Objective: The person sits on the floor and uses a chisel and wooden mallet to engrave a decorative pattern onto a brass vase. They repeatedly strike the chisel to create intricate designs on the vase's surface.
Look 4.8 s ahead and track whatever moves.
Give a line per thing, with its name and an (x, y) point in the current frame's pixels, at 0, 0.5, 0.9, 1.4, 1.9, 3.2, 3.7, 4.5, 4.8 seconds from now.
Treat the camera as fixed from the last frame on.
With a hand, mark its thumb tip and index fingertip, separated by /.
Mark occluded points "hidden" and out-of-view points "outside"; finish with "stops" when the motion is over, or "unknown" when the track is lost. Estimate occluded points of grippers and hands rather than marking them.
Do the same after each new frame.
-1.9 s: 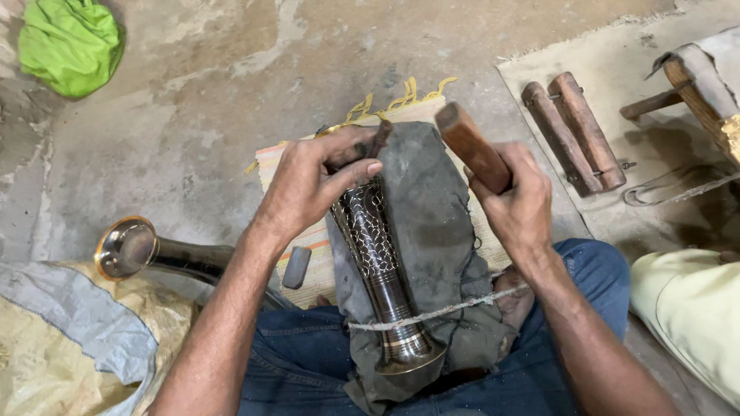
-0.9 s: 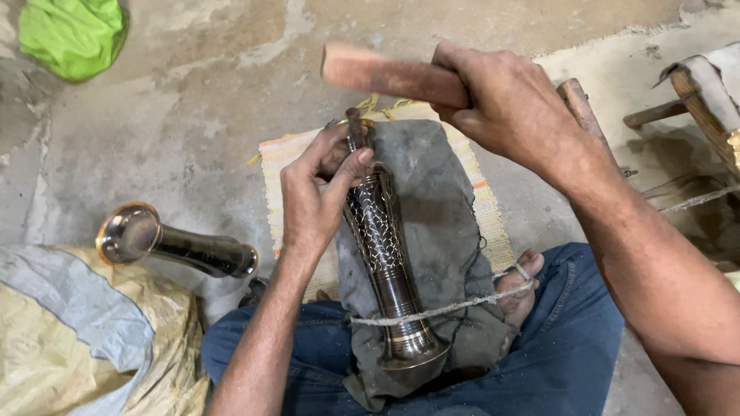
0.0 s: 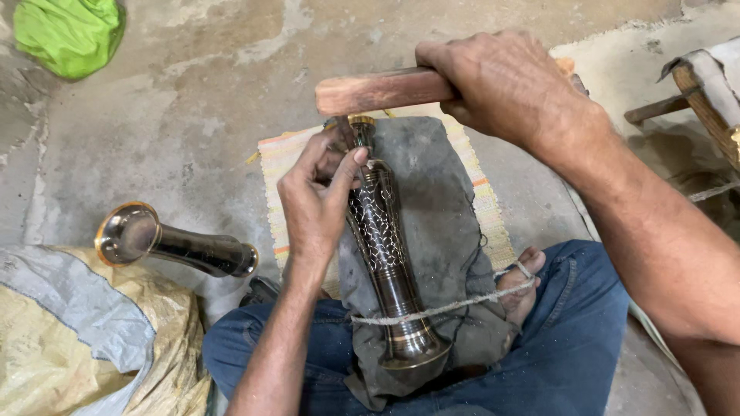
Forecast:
wooden mallet stick: (422, 87) (387, 94) (455, 131) (480, 153) (437, 112) (389, 77) (435, 99) (486, 175) (496, 167)
small metal chisel: (348, 139) (331, 158) (385, 146) (379, 143) (378, 145) (337, 143) (377, 137) (407, 160) (403, 163)
left hand: (361, 155)/(346, 128) (348, 163)/(325, 145) (386, 168)/(382, 130) (380, 167)/(380, 133) (377, 169)/(376, 135) (356, 159)/(339, 138) (377, 163)/(372, 130) (396, 182)/(401, 150) (391, 186)/(401, 156)
right hand: (439, 90)/(438, 68) (416, 94)/(409, 70) (479, 145)/(487, 132) (479, 181)/(494, 162) (467, 122)/(474, 102) (425, 83)/(424, 67) (463, 113)/(467, 86) (486, 195)/(503, 180) (486, 185)/(508, 178)

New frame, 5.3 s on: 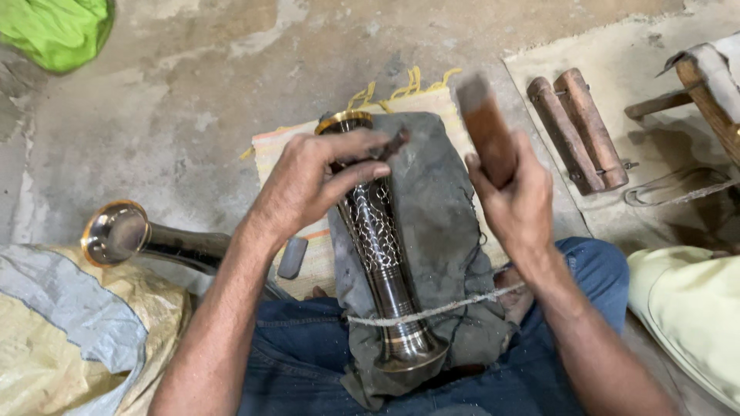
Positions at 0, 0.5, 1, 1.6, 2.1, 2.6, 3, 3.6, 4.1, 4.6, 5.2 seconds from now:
wooden mallet stick: (488, 133) (424, 111) (377, 138) (391, 121) (325, 99) (432, 121) (470, 162) (486, 214) (497, 191) (498, 179) (484, 174)
small metal chisel: (388, 149) (361, 144) (341, 229) (328, 196) (320, 194) (348, 181) (393, 187) (402, 215) (380, 180) (390, 177) (394, 192)
left hand: (384, 173)/(386, 138) (364, 164)/(356, 130) (351, 231)/(345, 216) (342, 202)/(324, 182) (336, 200)/(312, 185) (361, 193)/(348, 162) (386, 212)/(389, 175) (382, 232)/(403, 206) (372, 199)/(379, 164) (379, 205)/(396, 170) (383, 213)/(394, 181)
right hand: (474, 168)/(486, 148) (455, 130)/(459, 104) (366, 181)/(378, 129) (396, 156)/(410, 125) (357, 103)/(349, 73) (454, 122)/(443, 97) (492, 172)/(500, 160) (492, 189)/(505, 191) (501, 189)/(511, 167) (496, 191)/(509, 169) (489, 189)/(501, 167)

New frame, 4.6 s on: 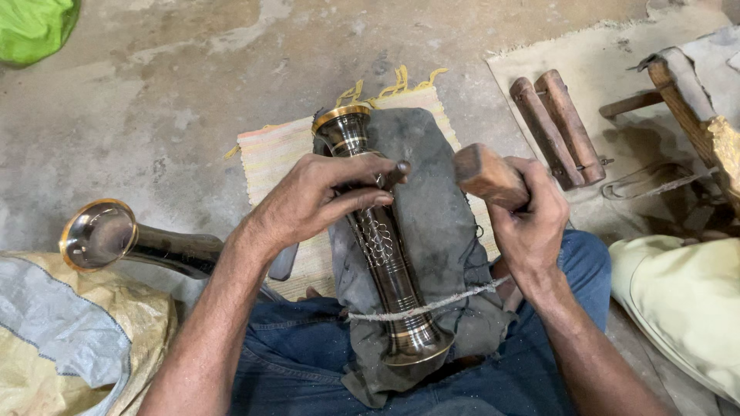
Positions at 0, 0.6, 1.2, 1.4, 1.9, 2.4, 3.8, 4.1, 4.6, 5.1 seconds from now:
wooden mallet stick: (494, 178) (481, 173) (429, 134) (420, 130) (406, 100) (447, 127) (498, 185) (512, 181) (467, 178) (433, 151)
small metal chisel: (394, 176) (399, 190) (334, 167) (325, 179) (346, 177) (388, 157) (399, 178) (404, 185) (398, 186) (352, 178)
left hand: (383, 203)/(400, 168) (389, 210)/(400, 179) (351, 179)/(341, 156) (347, 186)/(330, 171) (357, 184)/(339, 161) (386, 185)/(380, 147) (387, 201)/(398, 166) (389, 208)/(407, 178) (389, 207)/(399, 174) (359, 195)/(357, 164)
right hand: (491, 189)/(504, 168) (485, 188)/(497, 166) (458, 146)/(461, 130) (442, 120)/(431, 107) (419, 82)/(409, 69) (475, 138)/(478, 131) (492, 192)/(506, 175) (484, 183)/(514, 179) (494, 188)/(498, 172) (468, 149)/(469, 138)

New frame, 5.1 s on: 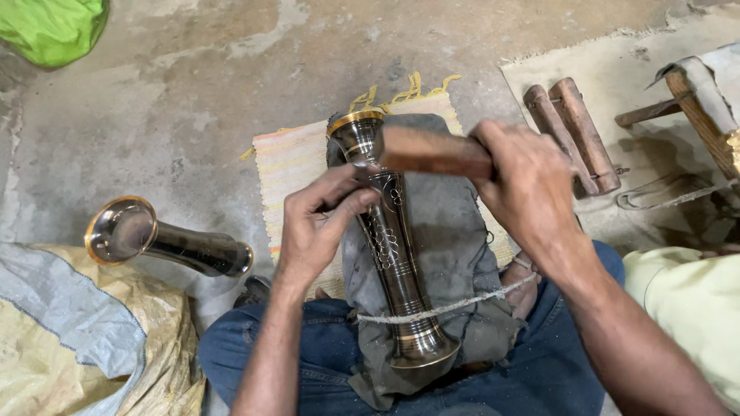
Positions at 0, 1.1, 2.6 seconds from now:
wooden mallet stick: (445, 155) (466, 100) (514, 181)
small metal chisel: (364, 179) (392, 149) (418, 190)
left hand: (370, 195)/(369, 165) (390, 177)/(383, 145) (406, 209)/(419, 181)
right hand: (480, 153)/(482, 142) (495, 138)/(498, 121) (513, 186)/(528, 172)

